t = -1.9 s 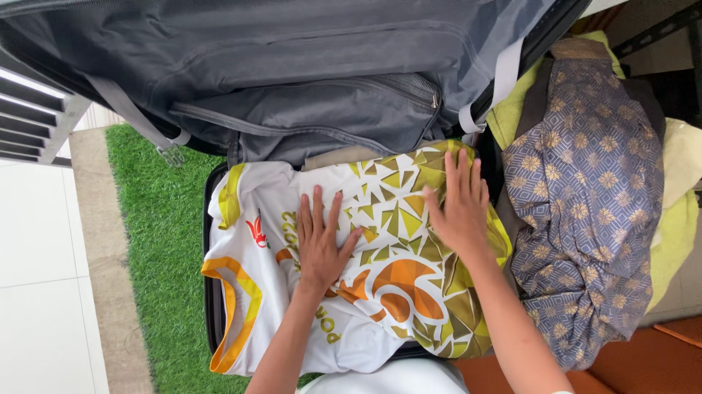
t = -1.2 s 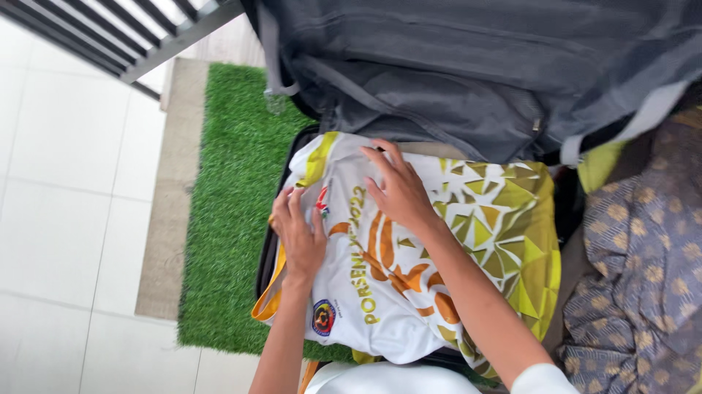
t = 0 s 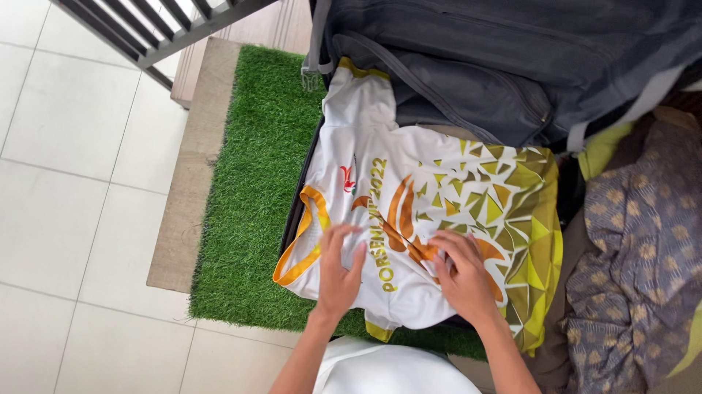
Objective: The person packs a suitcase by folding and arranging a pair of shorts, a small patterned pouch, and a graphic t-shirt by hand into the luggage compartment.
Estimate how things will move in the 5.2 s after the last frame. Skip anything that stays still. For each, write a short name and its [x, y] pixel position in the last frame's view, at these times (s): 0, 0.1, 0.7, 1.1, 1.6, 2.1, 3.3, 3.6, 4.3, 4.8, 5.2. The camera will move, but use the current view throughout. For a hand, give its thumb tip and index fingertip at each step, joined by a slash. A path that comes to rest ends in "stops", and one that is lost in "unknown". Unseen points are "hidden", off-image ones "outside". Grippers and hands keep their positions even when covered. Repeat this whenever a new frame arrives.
white and yellow graphic t-shirt: [422, 224] [422, 224] [414, 214] [428, 224] [425, 241] [419, 233] [419, 241] [423, 233] [422, 240] [417, 232] [416, 224]
left hand: [362, 246]/[358, 232] [376, 266]/[377, 261] [403, 302]/[412, 302] [384, 337]/[378, 308] [349, 339]/[347, 310] [377, 345]/[373, 325] [274, 274]/[278, 277] [265, 269]/[270, 262] [293, 218]/[289, 204] [303, 194]/[299, 198] [255, 173]/[254, 170]
right hand: [436, 258]/[434, 242] [452, 274]/[450, 261] [429, 340]/[424, 324] [470, 328]/[452, 312] [560, 375]/[568, 363] [408, 383]/[394, 360] [349, 342]/[346, 331] [371, 352]/[376, 355] [336, 220]/[339, 220] [331, 138]/[340, 133] [314, 118]/[315, 104]

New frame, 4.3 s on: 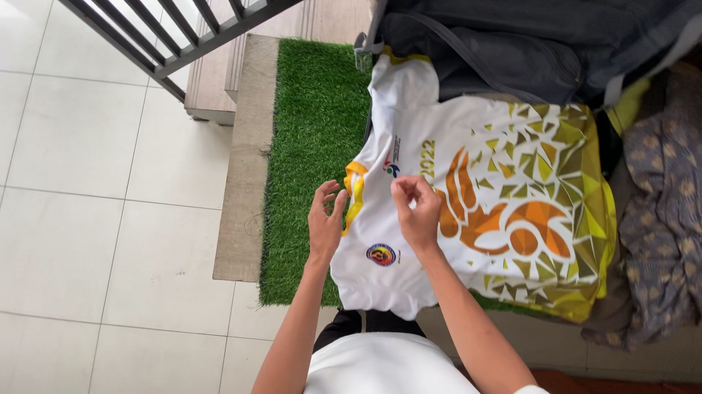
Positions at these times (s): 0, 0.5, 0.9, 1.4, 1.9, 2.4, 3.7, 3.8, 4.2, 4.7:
white and yellow graphic t-shirt: [469, 202] [464, 191] [459, 184] [464, 203] [476, 203] [466, 198] [459, 215] [460, 216] [476, 223] [478, 195]
left hand: [344, 193]/[335, 182] [353, 167]/[348, 174] [300, 153]/[296, 152] [338, 245]/[340, 249] [411, 303]/[421, 301] [433, 293]/[436, 282] [357, 313]/[357, 294] [351, 318]/[352, 297] [338, 314]/[339, 289] [335, 253]/[335, 231]
right hand: [394, 187]/[396, 187] [370, 114]/[378, 108] [353, 95]/[353, 82] [382, 183]/[382, 170] [434, 313]/[452, 294] [470, 305]/[464, 285] [582, 328]/[568, 313] [591, 325]/[577, 309] [618, 309]/[610, 303] [643, 267]/[634, 282]

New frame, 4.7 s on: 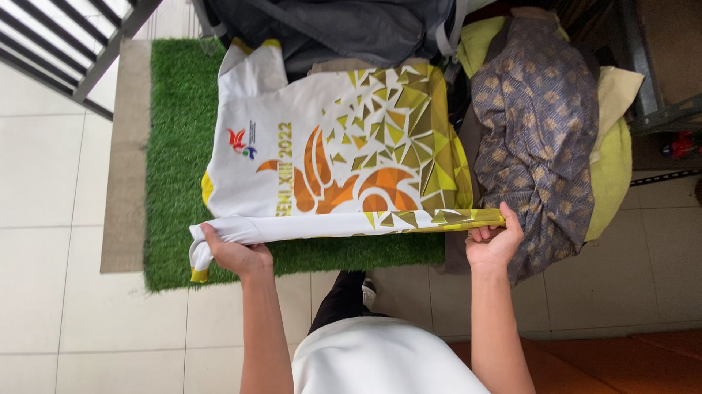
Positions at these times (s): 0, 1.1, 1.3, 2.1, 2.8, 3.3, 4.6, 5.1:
white and yellow graphic t-shirt: [335, 159] [339, 148] [340, 147] [336, 141] [344, 141] [331, 145] [312, 134] [317, 141]
left hand: [200, 227]/[210, 211] [323, 160]/[292, 146] [352, 169]/[343, 144] [355, 178]/[349, 142] [400, 168]/[384, 144] [309, 183]/[304, 170] [210, 167]/[217, 172] [197, 204]/[210, 215]
right hand: [507, 204]/[501, 219] [382, 167]/[381, 155] [357, 183]/[355, 156] [441, 167]/[448, 144] [448, 172]/[455, 150] [446, 170]/[455, 145] [263, 139]/[264, 122] [273, 203]/[267, 180]

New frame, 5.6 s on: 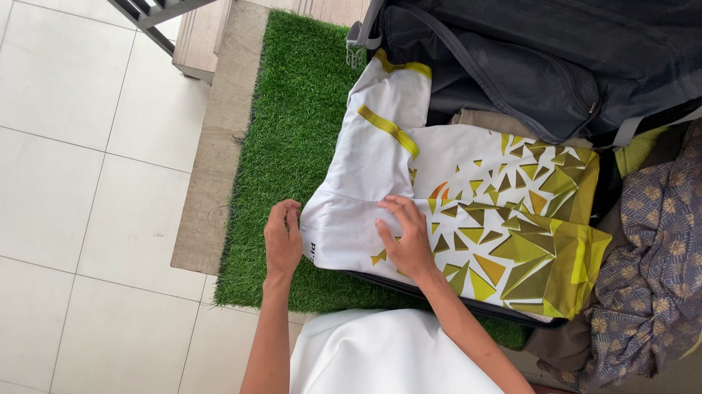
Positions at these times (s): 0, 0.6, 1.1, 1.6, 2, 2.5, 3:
white and yellow graphic t-shirt: [441, 204] [452, 201] [451, 201] [451, 207] stops
left hand: [293, 210]/[297, 205] [355, 128]/[347, 118] [343, 130]/[344, 128] [303, 193]/[309, 192] [319, 215]/[304, 206] [310, 210]/[304, 193] [328, 170]/[323, 185]
right hand: [378, 223]/[382, 206] [406, 156]/[414, 137] [411, 159]/[410, 144] [393, 222]/[387, 220] [378, 240]/[381, 236] [382, 260]/[385, 239] [399, 214]/[402, 220]

